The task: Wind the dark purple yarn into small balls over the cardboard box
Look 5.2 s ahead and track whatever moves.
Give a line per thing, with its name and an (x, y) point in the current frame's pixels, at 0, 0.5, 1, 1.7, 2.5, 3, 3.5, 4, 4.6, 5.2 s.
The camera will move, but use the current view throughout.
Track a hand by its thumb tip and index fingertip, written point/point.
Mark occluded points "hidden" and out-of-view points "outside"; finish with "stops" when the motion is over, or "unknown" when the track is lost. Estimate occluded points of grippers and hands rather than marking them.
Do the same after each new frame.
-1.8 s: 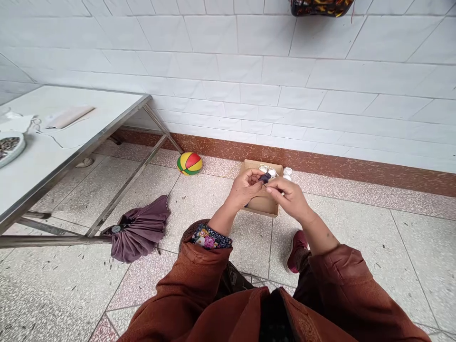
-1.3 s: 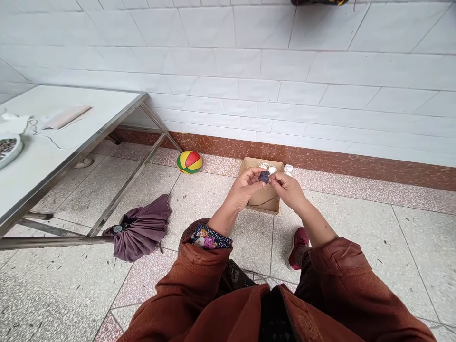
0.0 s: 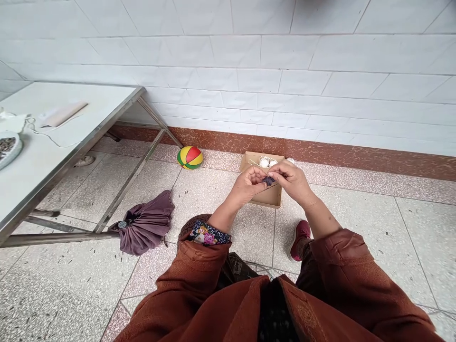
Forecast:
small dark purple yarn ball: (269, 181) (261, 173) (269, 178) (269, 176) (263, 172) (264, 172) (265, 173) (269, 175) (272, 182) (270, 178)
left hand: (271, 185)/(264, 176) (263, 178)/(257, 170) (269, 184)/(265, 176) (269, 182)/(263, 175) (266, 178)/(258, 171) (267, 179)/(259, 168) (268, 179)/(260, 167) (270, 181)/(268, 169) (273, 187)/(269, 178) (270, 182)/(266, 176)
right hand: (268, 173)/(269, 177) (265, 182)/(264, 186) (269, 172)/(270, 176) (269, 175)/(269, 179) (264, 184)/(264, 188) (265, 183)/(264, 187) (266, 184)/(266, 188) (272, 180)/(270, 184) (275, 175)/(275, 178) (275, 179)/(271, 182)

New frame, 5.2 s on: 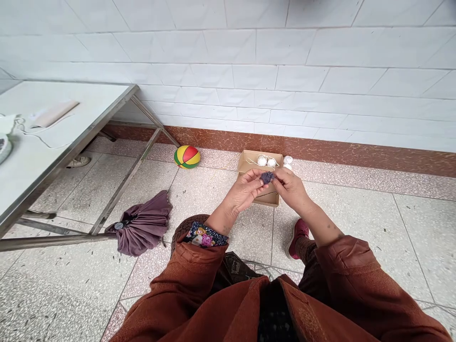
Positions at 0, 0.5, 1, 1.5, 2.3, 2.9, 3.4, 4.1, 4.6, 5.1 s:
small dark purple yarn ball: (266, 178) (258, 176) (267, 186) (269, 186) (270, 187) (260, 180) (260, 176) (258, 175) (261, 176) (262, 173)
left hand: (267, 181)/(262, 175) (259, 179)/(256, 174) (265, 183)/(261, 181) (269, 188)/(264, 184) (270, 188)/(265, 183) (266, 183)/(258, 180) (260, 176)/(252, 174) (258, 175)/(250, 174) (258, 177)/(251, 176) (261, 176)/(254, 175)
right hand: (272, 179)/(268, 182) (267, 183)/(261, 183) (266, 179)/(262, 182) (268, 177)/(267, 181) (271, 173)/(272, 178) (264, 182)/(263, 185) (261, 190)/(260, 194) (259, 189)/(257, 193) (263, 183)/(261, 187) (265, 179)/(261, 180)

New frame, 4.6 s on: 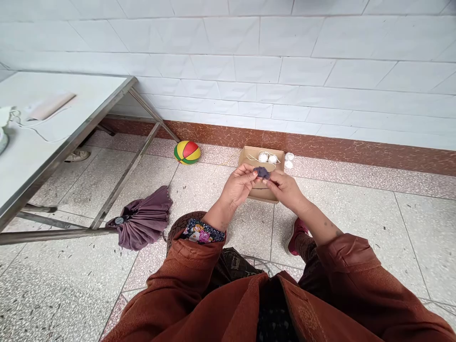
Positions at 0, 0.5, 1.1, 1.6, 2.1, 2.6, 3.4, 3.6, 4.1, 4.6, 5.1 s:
small dark purple yarn ball: (262, 173) (263, 169) (263, 177) (267, 178) (261, 175) (263, 173) (261, 174) (257, 174) (261, 177) (267, 187) (259, 174)
left hand: (259, 173)/(252, 172) (262, 173)/(255, 172) (267, 180)/(261, 175) (266, 179)/(265, 171) (267, 180)/(261, 172) (263, 177)/(261, 169) (263, 179)/(261, 167) (261, 180)/(257, 167) (262, 182)/(259, 166) (268, 192)/(266, 170) (261, 177)/(258, 171)

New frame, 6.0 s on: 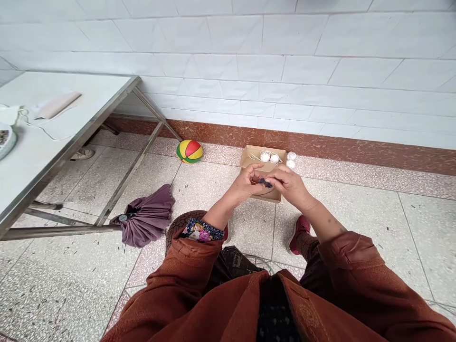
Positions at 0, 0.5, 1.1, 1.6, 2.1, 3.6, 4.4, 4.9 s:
small dark purple yarn ball: (265, 182) (265, 177) (259, 173) (271, 191) (263, 174) (263, 175) (265, 175) (274, 181)
left hand: (268, 187)/(265, 167) (266, 181)/(269, 170) (263, 176)/(257, 173) (273, 193)/(270, 179) (265, 176)/(263, 170) (269, 181)/(262, 173) (267, 181)/(258, 171) (276, 186)/(270, 178)
right hand: (265, 178)/(264, 182) (268, 178)/(268, 180) (266, 180)/(265, 183) (264, 179)/(266, 182) (268, 178)/(267, 182) (267, 182)/(265, 185) (268, 180)/(269, 185) (274, 171)/(274, 175)

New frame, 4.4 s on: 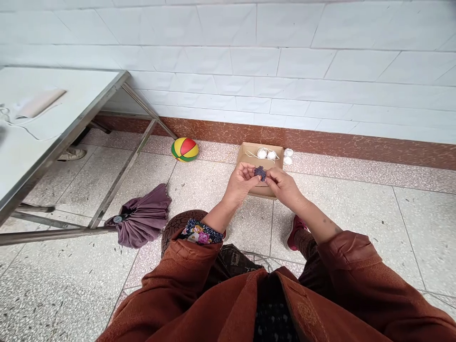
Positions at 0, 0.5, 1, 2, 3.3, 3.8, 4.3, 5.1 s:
small dark purple yarn ball: (261, 173) (270, 178) (268, 177) (265, 169) (271, 181) (270, 181) (268, 180) (263, 171)
left hand: (263, 178)/(254, 169) (272, 184)/(266, 175) (271, 183)/(265, 174) (267, 176)/(265, 164) (270, 186)/(268, 167) (271, 189)/(268, 167) (270, 188)/(265, 166) (265, 180)/(259, 161)
right hand: (264, 178)/(265, 182) (271, 168)/(271, 173) (270, 173)/(270, 177) (268, 181)/(268, 186) (272, 172)/(269, 176) (272, 172)/(270, 176) (270, 174)/(267, 179) (265, 179)/(266, 184)

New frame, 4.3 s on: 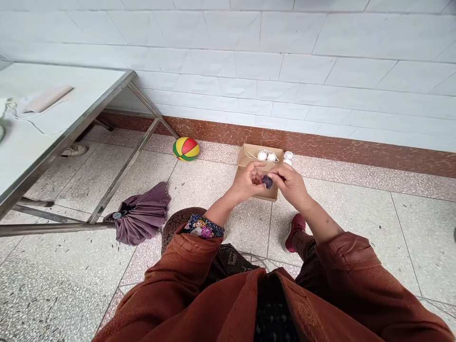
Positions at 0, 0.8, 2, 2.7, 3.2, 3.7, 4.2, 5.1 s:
small dark purple yarn ball: (267, 181) (262, 171) (263, 172) (262, 173) (265, 179) (271, 182) stops
left hand: (269, 188)/(264, 167) (264, 180)/(258, 162) (265, 178)/(261, 161) (265, 176)/(259, 169) (271, 183)/(266, 178) (272, 185)/(273, 174) (275, 187)/(269, 174) (272, 189)/(265, 170)

